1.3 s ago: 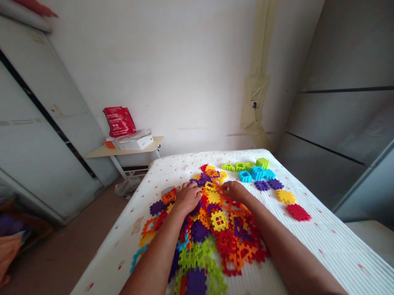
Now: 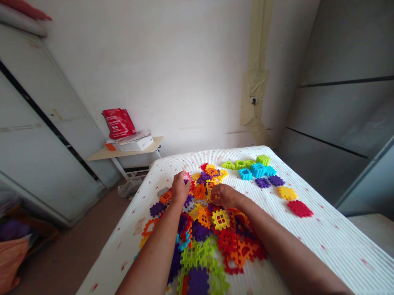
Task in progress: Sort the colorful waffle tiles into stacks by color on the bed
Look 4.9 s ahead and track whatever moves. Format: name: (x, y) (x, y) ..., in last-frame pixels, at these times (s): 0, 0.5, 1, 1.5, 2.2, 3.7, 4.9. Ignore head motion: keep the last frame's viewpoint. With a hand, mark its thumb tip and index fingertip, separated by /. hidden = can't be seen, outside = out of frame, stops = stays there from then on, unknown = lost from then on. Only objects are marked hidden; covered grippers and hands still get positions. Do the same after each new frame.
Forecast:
light blue frame tile: hidden hidden hidden hidden (193, 202) (229, 181) (245, 171)
light blue frame tile: (141, 261) (141, 261) (137, 264) (152, 249) (160, 227) hidden hidden
pile of mixed colorful waffle tiles: (203, 225) (199, 229) (198, 234) (199, 229) (204, 232) (206, 226) (206, 226)
left hand: (188, 180)/(186, 171) (169, 181)/(174, 177) (136, 255)/(139, 241) (167, 244)/(162, 225) (173, 224)/(166, 205) (168, 207)/(169, 202) (171, 208)/(172, 203)
right hand: (215, 202)/(212, 202) (215, 200)/(211, 200) (199, 229)/(192, 236) (190, 226)/(191, 227) (201, 199)/(199, 202) (236, 181)/(230, 179) (244, 171)/(246, 169)

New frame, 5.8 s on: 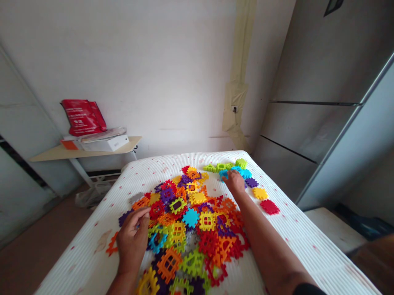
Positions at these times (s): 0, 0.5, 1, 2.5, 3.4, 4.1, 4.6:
light blue solid tile: (191, 218) (191, 218) (189, 217) hidden (215, 184) (249, 170) (248, 171)
right hand: (225, 177)/(228, 177) (225, 177)/(227, 177) (190, 225)/(189, 208) (219, 189)/(211, 179) (222, 188)/(214, 178) (254, 174)/(249, 165) (249, 177)/(250, 166)

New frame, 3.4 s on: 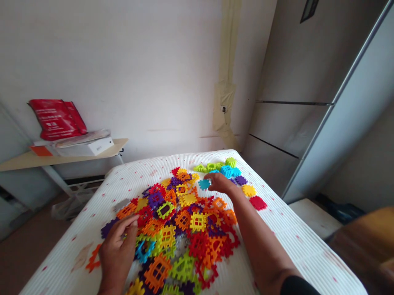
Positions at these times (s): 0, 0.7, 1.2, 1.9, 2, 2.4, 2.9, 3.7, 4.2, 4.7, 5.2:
light blue solid tile: (204, 184) (238, 168) (237, 169) (236, 169) (236, 169) (235, 169) (232, 172) stops
light blue frame tile: hidden hidden hidden hidden hidden hidden (114, 249) (117, 241) (125, 229) (141, 223) (149, 222)
left hand: (135, 223)/(137, 217) (136, 222)/(138, 218) (137, 222)/(138, 217) (137, 222)/(138, 218) (137, 222)/(138, 218) (137, 222)/(138, 217) (104, 240)/(109, 238) (117, 243)/(114, 238) (130, 224)/(128, 224) (141, 224)/(145, 220) (145, 227)/(148, 215)
right hand: (212, 188)/(204, 179) (243, 172)/(238, 164) (238, 175)/(239, 165) (237, 174)/(239, 164) (236, 174)/(239, 164) (235, 173)/(238, 163) (225, 158)/(228, 148) (200, 173)/(201, 160) (189, 188)/(186, 176) (163, 208)/(165, 209) (152, 227)/(155, 212)

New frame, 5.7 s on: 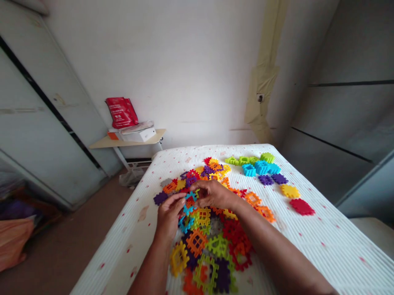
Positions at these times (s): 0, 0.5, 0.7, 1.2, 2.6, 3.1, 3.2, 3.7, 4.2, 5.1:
light blue frame tile: (190, 202) (184, 197) (185, 196) (248, 162) (247, 168) hidden hidden hidden (248, 168) (248, 168)
light blue frame tile: (186, 223) (186, 223) (186, 223) (186, 223) (186, 223) (188, 219) (189, 217) (184, 211) (183, 205) (187, 200)
left hand: (185, 199)/(184, 195) (179, 197)/(175, 198) (180, 196)/(175, 196) (175, 195)/(172, 192) (188, 209)/(188, 210) (187, 225)/(196, 208) (187, 222)/(197, 207) (182, 204)/(185, 200) (181, 200)/(175, 188) (180, 201)/(175, 192)
right hand: (196, 207)/(190, 193) (188, 207)/(185, 193) (189, 206)/(185, 192) (246, 166)/(251, 164) (246, 163)/(249, 161) (242, 160)/(242, 159) (241, 160)/(241, 159) (239, 160)/(239, 161) (217, 172)/(217, 173) (188, 196)/(191, 198)

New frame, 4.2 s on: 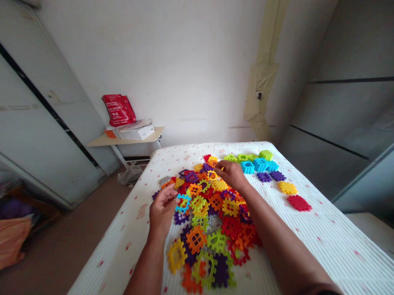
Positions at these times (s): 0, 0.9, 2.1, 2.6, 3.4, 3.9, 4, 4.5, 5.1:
light blue frame tile: (182, 202) (186, 197) (192, 196) (186, 193) (248, 161) (248, 164) stops
left hand: (180, 197)/(174, 186) (179, 198)/(174, 189) (188, 197)/(188, 194) (181, 196)/(180, 197) (181, 195)/(178, 192) (180, 195)/(177, 192) (180, 195)/(177, 193) (181, 196)/(178, 193) (201, 216)/(206, 203)
right hand: (216, 169)/(215, 171) (187, 194)/(190, 195) (196, 202)/(189, 185) (193, 203)/(185, 186) (248, 161)/(251, 157) (248, 166)/(251, 165) (248, 166)/(251, 166) (247, 167)/(251, 166) (244, 155)/(245, 152)

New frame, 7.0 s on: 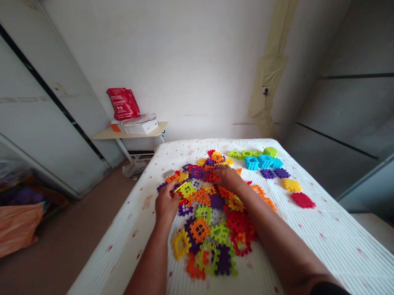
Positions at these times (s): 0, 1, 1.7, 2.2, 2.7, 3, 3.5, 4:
pile of mixed colorful waffle tiles: (214, 206) (213, 202) (214, 200) (212, 200) (210, 199) (211, 199) (207, 200) (206, 199)
left hand: (175, 193)/(175, 182) (201, 257)/(202, 229) (185, 239)/(189, 222) (203, 218)/(208, 204) (201, 222)/(205, 204) (191, 214)/(193, 197) (150, 180)/(151, 177) (164, 175)/(163, 173)
right hand: (216, 181)/(214, 176) (240, 238)/(227, 213) (240, 185)/(236, 176) (256, 211)/(256, 191) (232, 220)/(227, 201) (240, 180)/(237, 176) (226, 167)/(233, 164) (229, 168)/(231, 162)

